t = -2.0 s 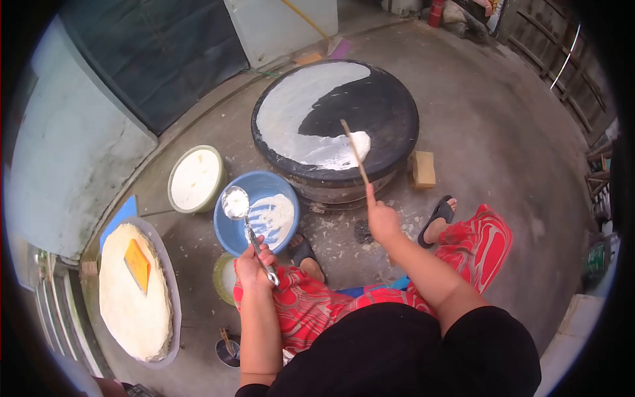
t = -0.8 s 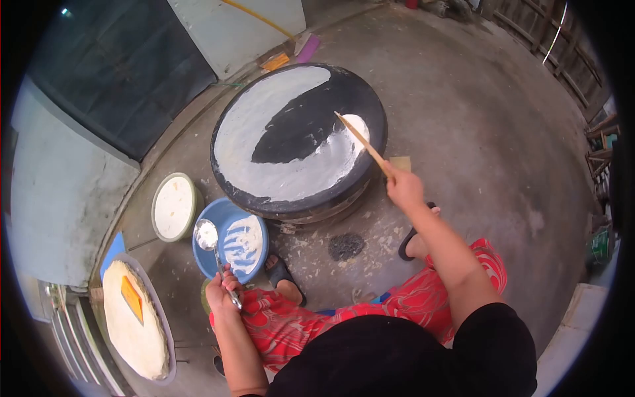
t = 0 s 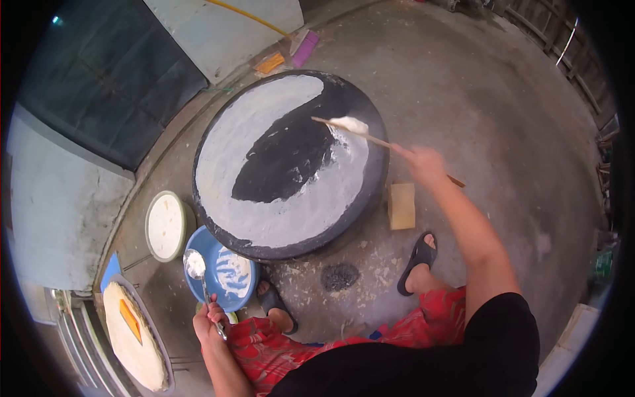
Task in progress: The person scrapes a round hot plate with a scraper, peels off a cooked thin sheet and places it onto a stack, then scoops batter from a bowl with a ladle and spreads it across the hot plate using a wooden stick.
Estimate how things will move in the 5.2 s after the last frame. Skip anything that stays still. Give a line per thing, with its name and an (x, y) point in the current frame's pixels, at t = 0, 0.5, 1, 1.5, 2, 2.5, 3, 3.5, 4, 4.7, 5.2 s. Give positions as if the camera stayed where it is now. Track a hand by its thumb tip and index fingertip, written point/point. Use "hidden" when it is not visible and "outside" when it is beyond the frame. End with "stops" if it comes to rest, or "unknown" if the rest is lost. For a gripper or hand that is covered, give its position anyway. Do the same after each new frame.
metal ladle: (203, 284) (204, 277) (206, 273) (205, 277) (198, 290) (195, 296) stops
wooden spreading stick: (379, 142) (352, 112) (330, 93) (345, 131) (364, 132) (295, 154) (284, 168) (279, 185) (247, 229) (297, 191) (288, 206)
left hand: (203, 302)/(211, 296) (204, 297)/(212, 290) (205, 294)/(213, 286) (205, 300)/(214, 292) (201, 309)/(209, 303) (199, 315)/(206, 308) unknown
right hand: (412, 165)/(397, 153) (385, 134)/(368, 121) (363, 105)/(353, 97) (367, 138)/(363, 134) (374, 155)/(372, 148) (319, 168)/(316, 162) (310, 185)/(307, 179) (308, 199)/(302, 191) (285, 253)/(270, 237) (321, 233)/(313, 213) (330, 237)/(320, 219)

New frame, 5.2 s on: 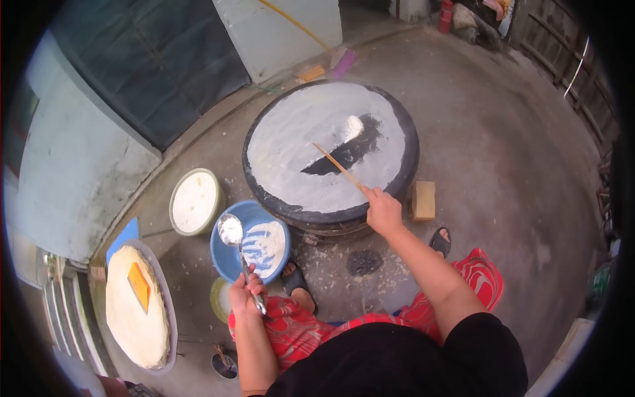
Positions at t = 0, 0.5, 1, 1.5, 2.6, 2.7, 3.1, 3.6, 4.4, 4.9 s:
metal ladle: (241, 254) (244, 253) (246, 254) (244, 256) (245, 258) (245, 258) (247, 257) (251, 248) (301, 225) (310, 219)
wooden spreading stick: (346, 174) (397, 149) (386, 165) (345, 182) (383, 178) (360, 189) (400, 182) (413, 178) (369, 215) (342, 229)
left hand: (241, 272)/(252, 266) (242, 272)/(253, 265) (243, 272)/(254, 265) (243, 272)/(254, 266) (243, 274)/(254, 269) (244, 273)/(254, 269) (244, 273)/(256, 269) (247, 270)/(259, 264) (298, 248)/(308, 252) (313, 234)/(321, 238)
right hand: (377, 202)/(371, 186) (411, 175)/(409, 165) (400, 178)/(397, 174) (371, 195)/(366, 191) (396, 218)/(395, 199) (390, 226)/(387, 206) (413, 209)/(414, 195) (420, 201)/(415, 196) (384, 234)/(380, 225) (356, 242)/(352, 232)

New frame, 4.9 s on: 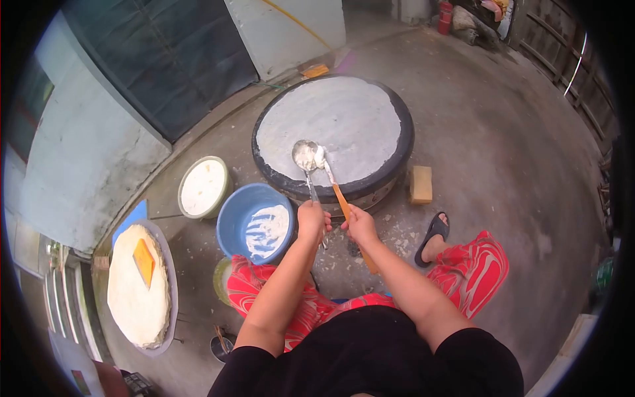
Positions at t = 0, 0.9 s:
metal ladle: (312, 187) (234, 242)
wooden spreading stick: (341, 199) (382, 184)
left hand: (315, 201)/(321, 205) (228, 250)/(237, 251)
right hand: (355, 211)/(351, 203) (388, 221)/(392, 190)

